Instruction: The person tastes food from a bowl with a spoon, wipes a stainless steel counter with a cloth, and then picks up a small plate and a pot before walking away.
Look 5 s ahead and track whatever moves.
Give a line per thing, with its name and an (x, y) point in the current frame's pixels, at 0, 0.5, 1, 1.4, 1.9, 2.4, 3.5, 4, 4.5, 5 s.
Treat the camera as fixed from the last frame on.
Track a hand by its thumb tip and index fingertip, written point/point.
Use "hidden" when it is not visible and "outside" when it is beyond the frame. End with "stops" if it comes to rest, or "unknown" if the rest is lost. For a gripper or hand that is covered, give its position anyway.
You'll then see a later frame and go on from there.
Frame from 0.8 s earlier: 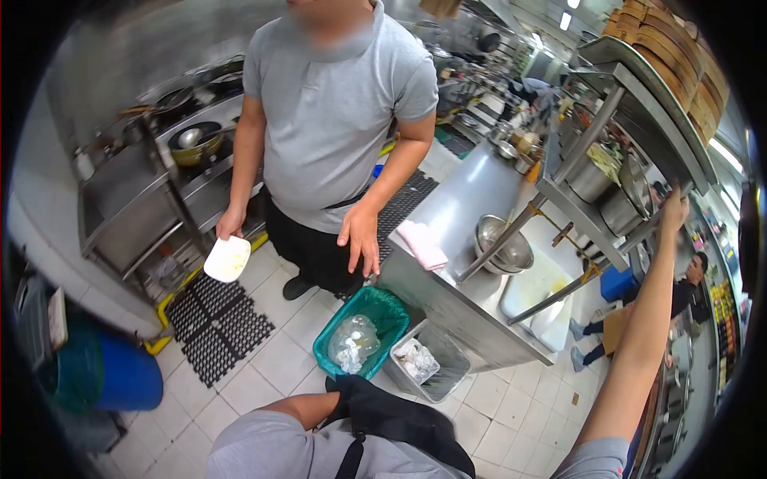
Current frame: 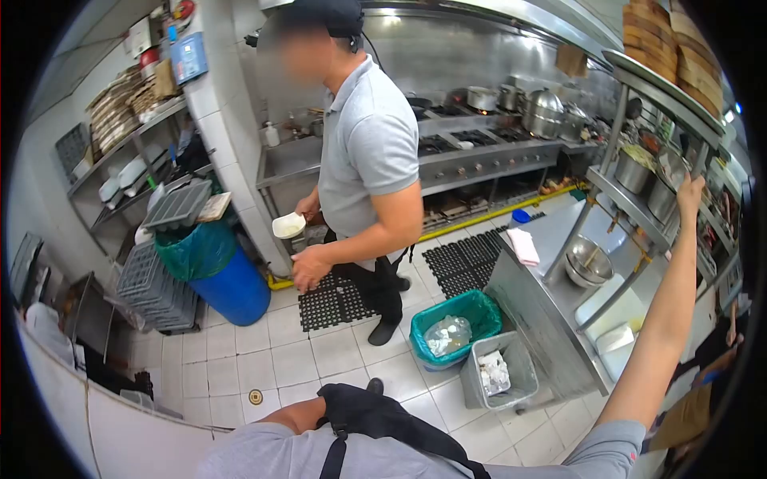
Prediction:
left hand: (331, 235)/(328, 232) (265, 238)/(261, 236) (289, 282)/(286, 281) (317, 301)/(314, 299) (312, 286)/(309, 284) (479, 263)/(476, 259) (540, 301)/(536, 295) (511, 257)/(506, 252) (379, 213)/(374, 214) (338, 205)/(334, 207)
right hand: (688, 167)/(695, 173) (684, 182)/(695, 182) (379, 440)/(383, 432) (325, 468)/(331, 464) (365, 469)/(371, 467) (363, 452)/(363, 454) outside outside outside outside

